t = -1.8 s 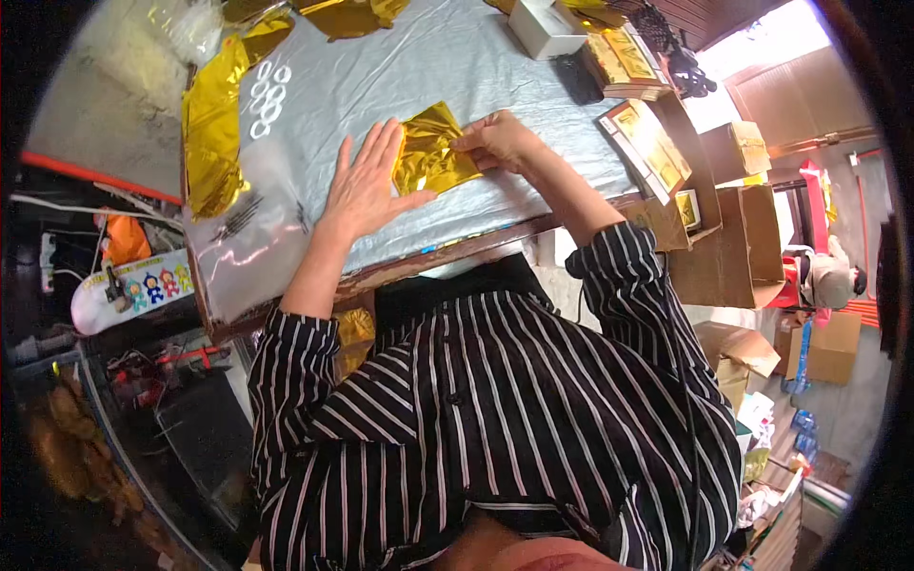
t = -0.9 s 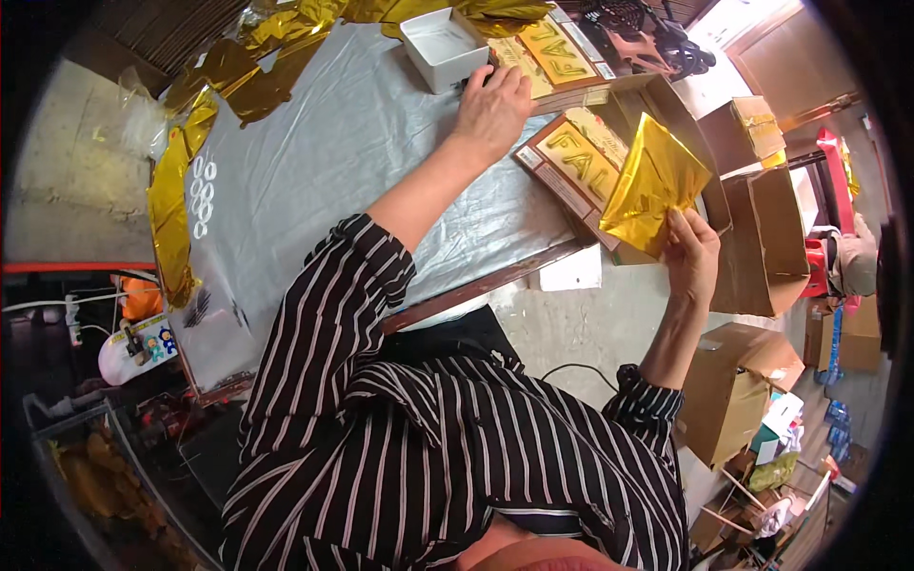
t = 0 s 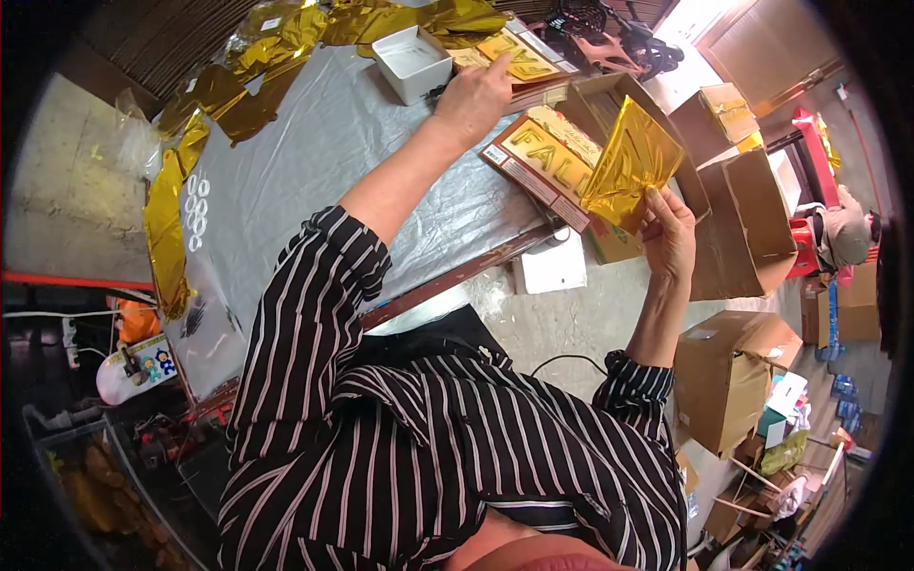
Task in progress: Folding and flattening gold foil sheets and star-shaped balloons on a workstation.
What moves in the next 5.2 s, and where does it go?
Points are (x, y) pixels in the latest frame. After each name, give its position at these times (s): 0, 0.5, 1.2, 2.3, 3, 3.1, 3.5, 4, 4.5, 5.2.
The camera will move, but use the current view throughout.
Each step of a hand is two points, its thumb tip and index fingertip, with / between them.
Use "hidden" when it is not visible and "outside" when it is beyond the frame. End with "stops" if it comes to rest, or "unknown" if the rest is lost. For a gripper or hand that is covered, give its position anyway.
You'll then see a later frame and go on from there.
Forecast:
folded gold foil balloon: (631, 166) (637, 165) (490, 159) (360, 231) (365, 252) (368, 255) (372, 257) (361, 267) (328, 237) (335, 242)
printed cardboard backing card: (511, 56) (518, 55) (443, 151) (354, 232) (359, 256) (360, 257) (363, 260) (355, 274) (328, 247) (329, 251)
left hand: (492, 85)/(497, 84) (506, 16)/(499, 10) (370, 81)/(386, 72) (347, 254)/(355, 219) (344, 271)/(354, 240) (345, 272)/(355, 241) (349, 278)/(359, 246) (338, 289)/(348, 265) (314, 255)/(310, 236) (351, 278)/(350, 237)
right hand: (654, 195)/(646, 185) (652, 192)/(651, 189) (538, 172)/(523, 164) (400, 225)/(405, 231) (391, 202)/(397, 203) (397, 201)/(402, 202) (398, 191)/(412, 176) (386, 207)/(385, 206) (327, 183)/(328, 160) (315, 202)/(313, 199)

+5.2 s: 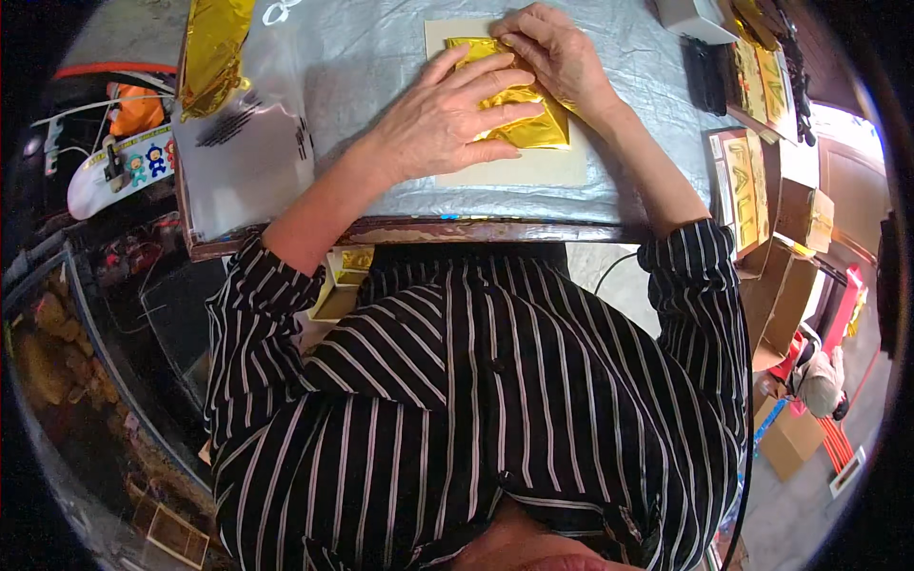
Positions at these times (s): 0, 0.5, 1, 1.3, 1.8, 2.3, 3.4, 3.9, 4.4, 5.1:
folded gold foil balloon: (511, 97) (513, 95) (518, 98) (513, 96) (520, 88) (520, 79) (547, 63) (570, 70) (621, 70) (604, 88)
printed cardboard backing card: (507, 106) (507, 107) (514, 106) (514, 106) (514, 106) (514, 106) (534, 80) (561, 86) (593, 93) (536, 150)
left hand: (508, 150)/(541, 106) (514, 143)/(541, 96) (519, 138)/(547, 58) (506, 142)/(523, 42) (524, 114)/(530, 30) (528, 116)/(531, 34) outside outside (532, 63)/(528, 56) (520, 89)/(497, 5)
right hand: (507, 37)/(504, 31) (535, 25)/(525, 15) (541, 96)/(541, 44) (534, 118)/(545, 41) (528, 123)/(549, 36) (587, 70)/(594, 72) (595, 76)/(587, 83) (621, 94)/(628, 112) (653, 107)/(634, 98) (638, 133)/(619, 108)

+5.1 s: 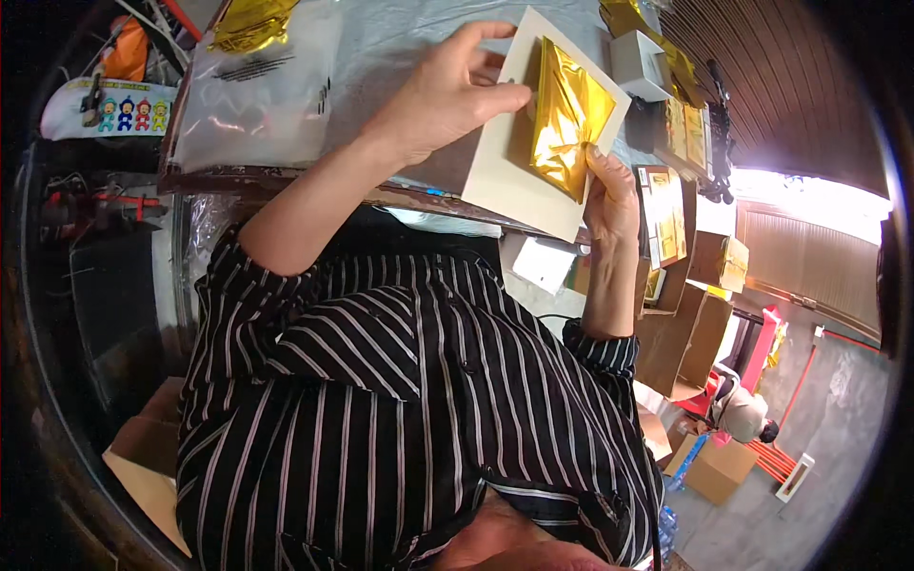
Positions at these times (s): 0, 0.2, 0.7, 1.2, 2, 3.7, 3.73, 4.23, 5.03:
folded gold foil balloon: (570, 118) (557, 120) (552, 134) (567, 158) (576, 174) (588, 131) (586, 129) (527, 87) (501, 23)
printed cardboard backing card: (546, 126) (540, 127) (555, 141) (582, 161) (588, 177) (572, 139) (570, 137) (507, 99) (489, 49)
left hand: (527, 96)/(521, 41) (511, 97)/(513, 76) (511, 135)/(512, 128) (532, 88)/(525, 89) (645, 54)/(640, 49) (265, 107)/(267, 78) (265, 109)/(268, 78) (269, 104)/(275, 88) (270, 67)/(271, 66)
right hand: (591, 153)/(578, 136) (591, 154)/(579, 144) (591, 166)/(575, 161) (599, 187)/(588, 178) (608, 201)/(598, 192) (615, 173)/(607, 158) (615, 170)/(606, 156) (573, 126)/(563, 124) (565, 46)/(549, 50)

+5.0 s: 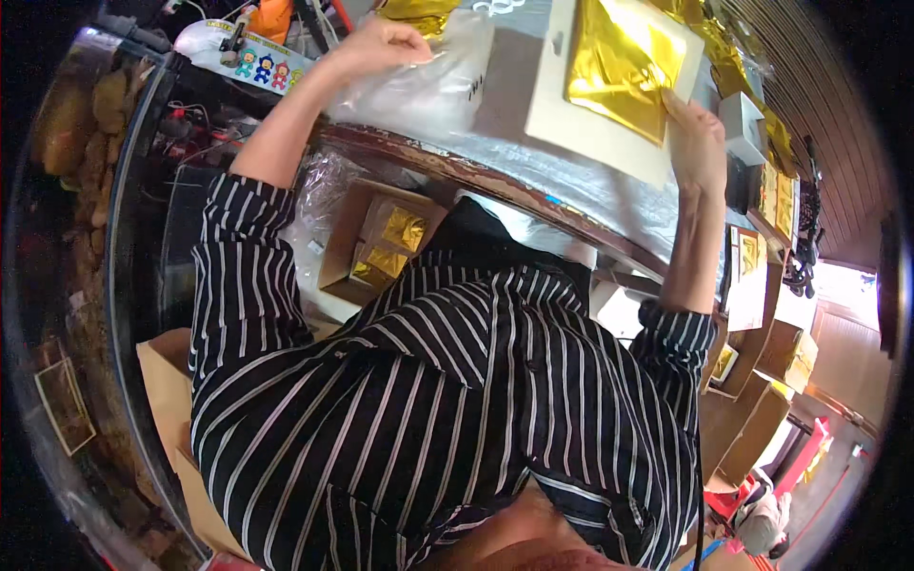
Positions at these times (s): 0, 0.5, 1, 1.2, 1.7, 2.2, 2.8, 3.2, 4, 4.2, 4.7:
folded gold foil balloon: (623, 64) (671, 173) (652, 183) (643, 177) (646, 160) (648, 155) (635, 156) (638, 133) (626, 127) (619, 132) (614, 128)
printed cardboard backing card: (613, 80) (664, 179) (646, 192) (640, 186) (640, 169) (642, 164) (628, 163) (629, 141) (618, 135) (612, 138) (605, 133)
clear plastic bag with warning text: (417, 79) (535, 108) (543, 110) (537, 105) (548, 122) (560, 127) (573, 138) (569, 124) (575, 114) (558, 114) (590, 116)
left hand: (426, 59)/(426, 60) (583, 89)/(577, 77) (577, 108)/(581, 87) (569, 113)/(567, 98) (585, 132)/(572, 126) (602, 143)/(584, 137) (610, 148)/(594, 142) (610, 162)/(606, 162) (643, 138)/(643, 127) (642, 141)/(645, 132) (650, 151)/(657, 143)
right hand: (673, 92)/(660, 94) (700, 195)/(691, 190) (682, 196)/(673, 195) (675, 191)/(668, 191) (674, 179)/(666, 180) (678, 172)/(672, 174) (663, 173)/(657, 178) (661, 159)/(656, 166) (661, 168)/(649, 163) (652, 174)/(643, 170) (646, 171)/(637, 169)

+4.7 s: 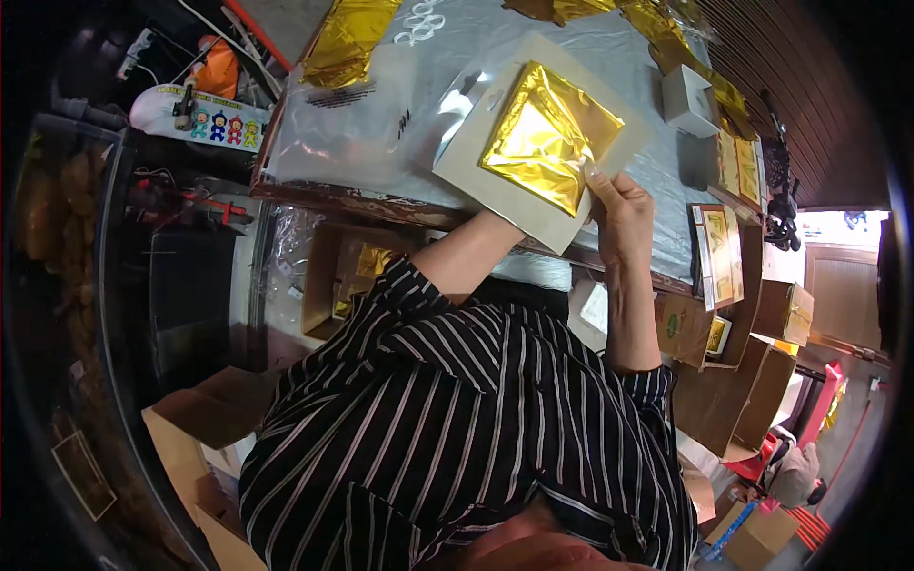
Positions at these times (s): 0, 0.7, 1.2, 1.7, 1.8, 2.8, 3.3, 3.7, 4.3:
folded gold foil balloon: (551, 136) (533, 134) (599, 130) (598, 136) (601, 141) (596, 162) (612, 171) (627, 176) (613, 172)
printed cardboard backing card: (543, 143) (528, 143) (592, 137) (590, 143) (593, 148) (592, 166) (609, 173) (625, 175) (611, 169)
clear plastic bag with warning text: (526, 128) (532, 137) (603, 135) (601, 142) (601, 146) (601, 168) (616, 167) (629, 171) (613, 166)
left hand: (593, 151)/(601, 140) (575, 138)/(599, 126) (504, 94)/(537, 108) (519, 103)/(565, 104) (555, 120)/(587, 117) (516, 90)/(555, 114) (613, 122)/(612, 121) (616, 121)/(619, 126) (571, 94)/(586, 104)
right hand: (591, 173)/(582, 173) (581, 163)/(571, 166) (646, 166)/(639, 163) (650, 178)/(638, 170) (642, 181)/(633, 182) (647, 180)/(636, 183) (690, 153)/(690, 144) (704, 156)/(689, 151) (690, 155)/(678, 143)

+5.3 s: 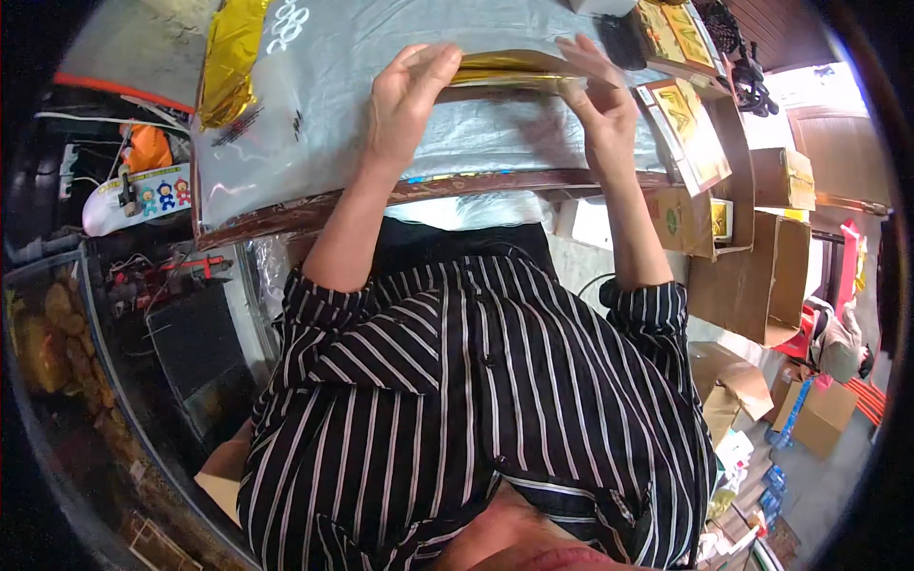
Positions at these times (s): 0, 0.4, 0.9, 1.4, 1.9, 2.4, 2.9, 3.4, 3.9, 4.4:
folded gold foil balloon: (507, 71) (503, 89) (485, 90) (489, 92) (496, 99) (472, 101) stops
printed cardboard backing card: (507, 59) (506, 77) (494, 73) (502, 73) (491, 86) (474, 95) stops
clear plastic bag with warning text: (507, 74) (506, 91) (492, 92) (497, 92) (493, 80) (474, 92) stops
left hand: (455, 57)/(457, 53) (466, 77)/(461, 73) (467, 80)/(465, 79) (467, 71)/(464, 73) (423, 10)/(435, 37) (456, 107)/(432, 47) (461, 139)/(438, 60) (420, 118)/(416, 108) (426, 104)/(414, 81) (428, 105)/(413, 89)
right hand: (561, 84)/(569, 51) (534, 133)/(535, 96) (525, 122)/(519, 91) (540, 133)/(509, 99) (555, 57)/(556, 46) (487, 92)/(492, 46) (474, 115)/(472, 68) (476, 108)/(476, 63) stops

